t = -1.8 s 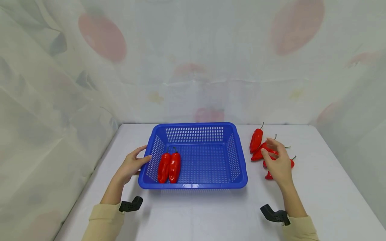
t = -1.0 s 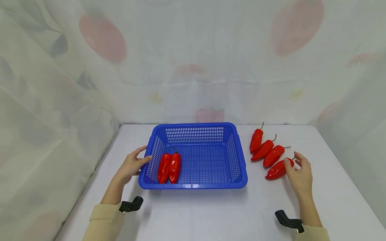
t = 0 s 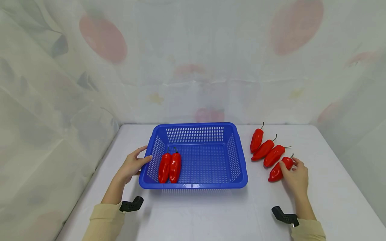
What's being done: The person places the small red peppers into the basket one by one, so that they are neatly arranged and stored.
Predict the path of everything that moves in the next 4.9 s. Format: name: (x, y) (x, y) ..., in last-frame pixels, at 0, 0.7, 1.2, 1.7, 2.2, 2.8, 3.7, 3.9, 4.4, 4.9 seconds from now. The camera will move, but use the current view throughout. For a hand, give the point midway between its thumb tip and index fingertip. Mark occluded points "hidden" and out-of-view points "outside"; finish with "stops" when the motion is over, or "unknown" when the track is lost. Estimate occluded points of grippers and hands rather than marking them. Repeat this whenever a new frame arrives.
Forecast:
small red pepper: (280, 169) (282, 170) (281, 171) (281, 170) (283, 168) (282, 163) (266, 147) (261, 143) (251, 138) (240, 136)
right hand: (286, 162) (285, 163) (285, 163) (285, 163) (287, 159) (284, 152) (266, 137) (262, 132) (252, 127) (238, 125)

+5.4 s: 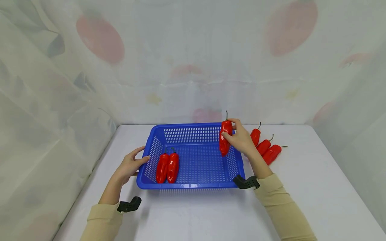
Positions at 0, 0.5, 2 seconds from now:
small red pepper: (226, 138) (215, 140) (194, 150)
right hand: (222, 126) (211, 129) (189, 141)

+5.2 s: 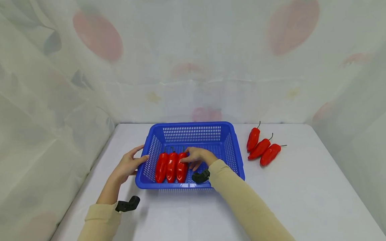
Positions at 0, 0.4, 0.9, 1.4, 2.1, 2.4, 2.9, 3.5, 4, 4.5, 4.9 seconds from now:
right hand: (178, 158) (179, 156) (180, 150) (180, 147) (192, 138) (203, 134) (226, 130) (255, 130) (273, 137) (278, 142) (278, 147)

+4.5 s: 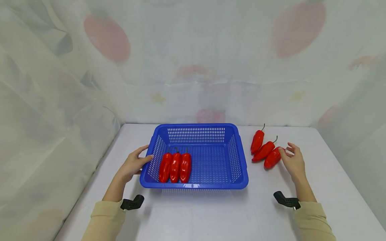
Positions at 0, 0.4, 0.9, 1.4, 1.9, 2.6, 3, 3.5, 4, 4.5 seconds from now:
small red pepper: (274, 158) (274, 158) (274, 158) (275, 158) (276, 159) (277, 159) (276, 158) (275, 153) (272, 149) (267, 144)
right hand: (282, 145) (282, 150) (279, 151) (278, 153) (278, 152) (280, 151) (278, 149) (278, 144) (274, 139) (267, 133)

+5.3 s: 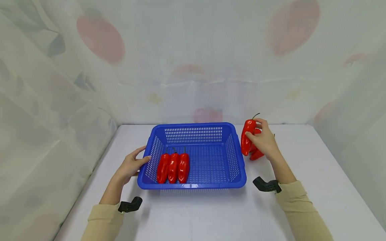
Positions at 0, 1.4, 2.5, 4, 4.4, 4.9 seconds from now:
small red pepper: (248, 137) (221, 139) (210, 146) (198, 160) (198, 163) (195, 165)
right hand: (248, 126) (218, 128) (204, 138) (192, 152) (191, 154) (189, 156)

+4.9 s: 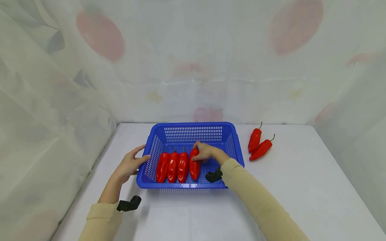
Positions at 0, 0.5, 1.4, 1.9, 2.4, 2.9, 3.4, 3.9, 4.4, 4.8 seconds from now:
right hand: (189, 155) (189, 155) (189, 157) (189, 154) (191, 147) (197, 139) (208, 132) (223, 128) (242, 128) (256, 129)

